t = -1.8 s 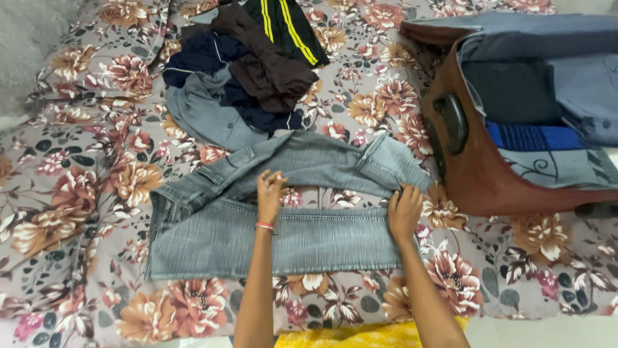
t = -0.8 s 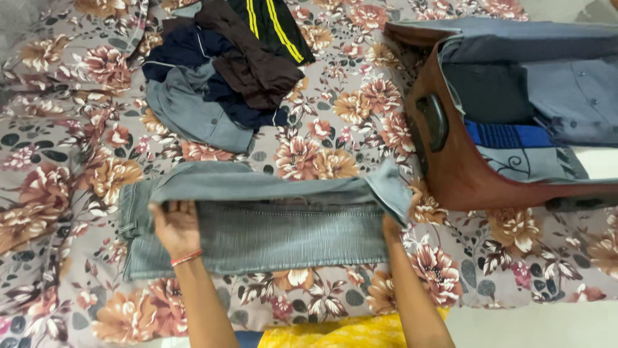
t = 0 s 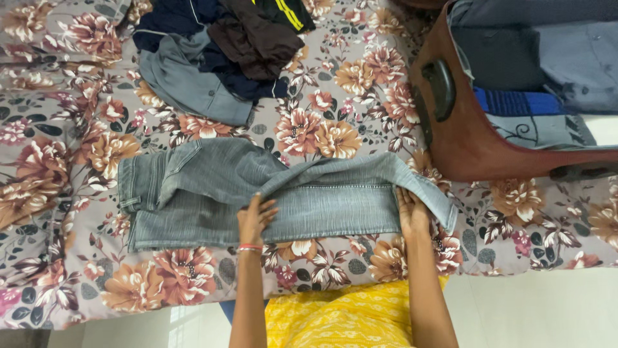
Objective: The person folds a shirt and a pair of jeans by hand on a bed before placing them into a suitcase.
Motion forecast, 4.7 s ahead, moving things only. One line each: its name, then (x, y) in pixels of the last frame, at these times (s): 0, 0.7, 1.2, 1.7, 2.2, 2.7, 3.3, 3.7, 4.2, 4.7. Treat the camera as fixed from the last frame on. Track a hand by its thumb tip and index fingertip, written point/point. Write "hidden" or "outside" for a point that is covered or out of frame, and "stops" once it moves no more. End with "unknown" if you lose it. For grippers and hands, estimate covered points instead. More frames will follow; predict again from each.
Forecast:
grey-blue denim jeans: (268, 193) (267, 189) (255, 195) (257, 193) (251, 194) (248, 199) (249, 199) (248, 201) (284, 201) (287, 201)
left hand: (255, 195)/(262, 200) (197, 194)/(201, 180) (218, 200)/(225, 199) (211, 196)/(219, 194) (194, 208)/(183, 203) (226, 219)/(224, 222) (229, 218)/(226, 219) (231, 220)/(227, 222) (274, 226)/(275, 236) (279, 224)/(281, 230)
right hand: (411, 191)/(413, 179) (406, 185)/(410, 182) (388, 177)/(401, 161) (384, 163)/(379, 148) (389, 202)/(388, 195) (389, 219)/(391, 215) (378, 201)/(401, 195) (372, 201)/(379, 195) (428, 188)/(438, 182) (382, 195)/(403, 177)

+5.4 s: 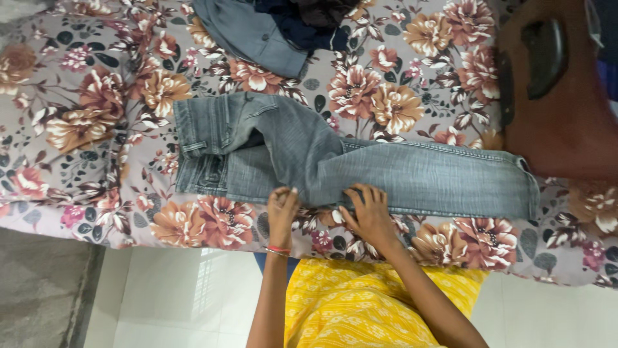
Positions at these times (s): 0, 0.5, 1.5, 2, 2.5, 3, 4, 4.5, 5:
grey-blue denim jeans: (340, 172) (346, 172) (333, 171) (319, 173) (320, 176) (324, 176) (308, 167) (309, 165) (315, 169)
left hand: (293, 190)/(288, 189) (197, 184)/(191, 180) (160, 187)/(154, 194) (156, 188)/(151, 191) (168, 202)/(164, 207) (176, 197)/(169, 208) (151, 190)/(148, 191) (204, 195)/(183, 202) (384, 209)/(360, 171)
right hand: (341, 210)/(348, 190) (343, 213)/(350, 193) (338, 216)/(350, 193) (320, 207)/(314, 185) (330, 205)/(326, 202) (314, 151)/(318, 138) (312, 172)/(313, 154) (334, 180)/(343, 156) (403, 183)/(422, 166)

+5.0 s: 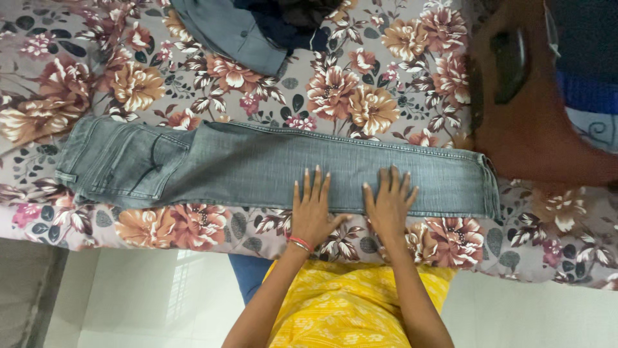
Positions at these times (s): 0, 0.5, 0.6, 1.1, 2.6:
grey-blue denim jeans: (278, 170) (281, 169) (277, 169) (275, 168) (232, 171)
left hand: (346, 213)/(322, 173) (354, 212)/(337, 176) (355, 212)/(337, 176) (354, 209)/(337, 174) (324, 184)/(326, 195)
right hand: (367, 187)/(385, 170) (417, 196)/(436, 188) (418, 196)/(437, 188) (459, 203)/(481, 207) (369, 175)/(369, 166)

